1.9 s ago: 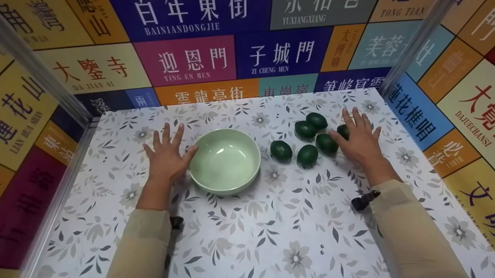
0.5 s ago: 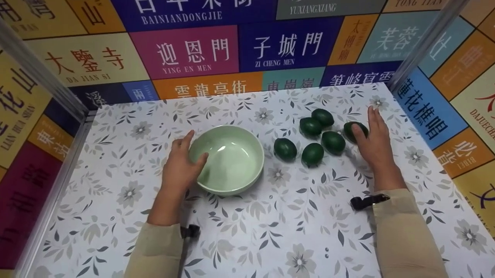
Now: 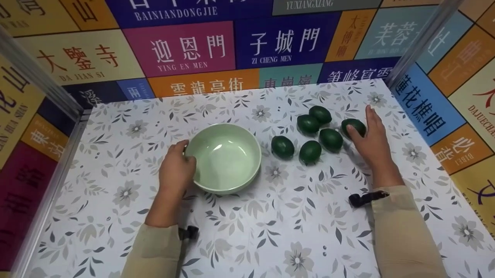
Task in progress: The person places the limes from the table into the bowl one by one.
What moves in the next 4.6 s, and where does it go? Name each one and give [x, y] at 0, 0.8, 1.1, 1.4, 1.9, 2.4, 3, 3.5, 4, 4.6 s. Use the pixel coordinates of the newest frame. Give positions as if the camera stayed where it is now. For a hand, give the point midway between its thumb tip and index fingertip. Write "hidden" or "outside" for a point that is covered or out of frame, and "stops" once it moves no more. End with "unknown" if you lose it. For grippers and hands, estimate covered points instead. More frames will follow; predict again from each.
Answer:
right hand: [363, 113] [355, 117] [355, 118] [354, 120] [354, 121] [354, 121] [355, 121] [356, 119] [355, 117] [352, 116]

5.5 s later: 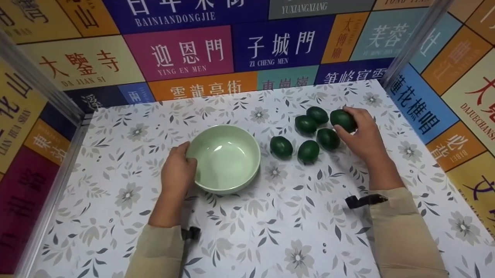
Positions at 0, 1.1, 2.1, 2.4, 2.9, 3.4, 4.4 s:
dark green lime: [343, 120] [318, 124] [293, 125] [287, 127] [278, 130] [274, 135] [256, 149]
right hand: [343, 113] [319, 117] [293, 120] [287, 121] [279, 124] [274, 129] [256, 146]

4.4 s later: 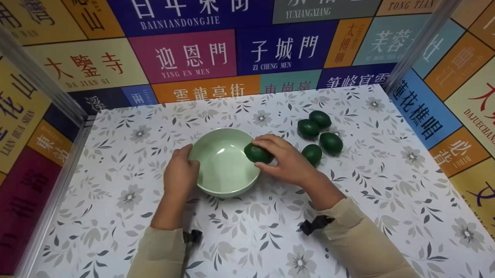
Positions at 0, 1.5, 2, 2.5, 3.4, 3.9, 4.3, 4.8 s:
dark green lime: [259, 153] [244, 167] [242, 171] [238, 176] stops
right hand: [259, 150] [245, 164] [241, 168] [237, 172] [237, 176] stops

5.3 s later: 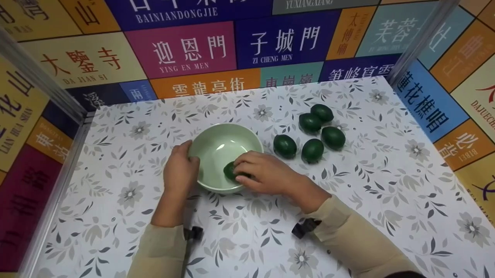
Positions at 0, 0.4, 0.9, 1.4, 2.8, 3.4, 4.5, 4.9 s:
right hand: [241, 173] [244, 168] [253, 153] [265, 137] [274, 134] [276, 137] [279, 140] [278, 141]

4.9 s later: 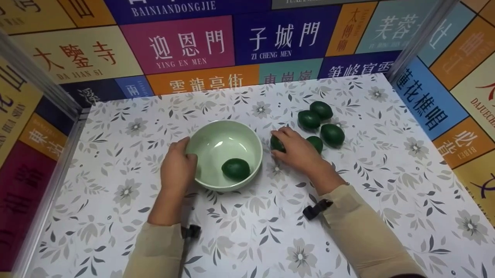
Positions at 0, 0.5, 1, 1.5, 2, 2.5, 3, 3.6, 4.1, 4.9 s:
dark green lime: [281, 142] [280, 143] [279, 142] [278, 141] [277, 132] [265, 129] [252, 136] [246, 143] [244, 148] [242, 151]
right hand: [276, 138] [276, 139] [275, 138] [275, 136] [275, 127] [262, 124] [250, 131] [243, 140] [241, 145] [239, 149]

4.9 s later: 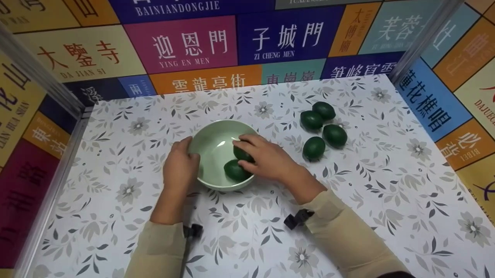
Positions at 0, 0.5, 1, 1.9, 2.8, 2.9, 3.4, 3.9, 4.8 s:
right hand: [241, 149] [241, 151] [240, 154] [242, 157] [242, 156] [243, 156] [243, 156] [244, 154] [259, 138]

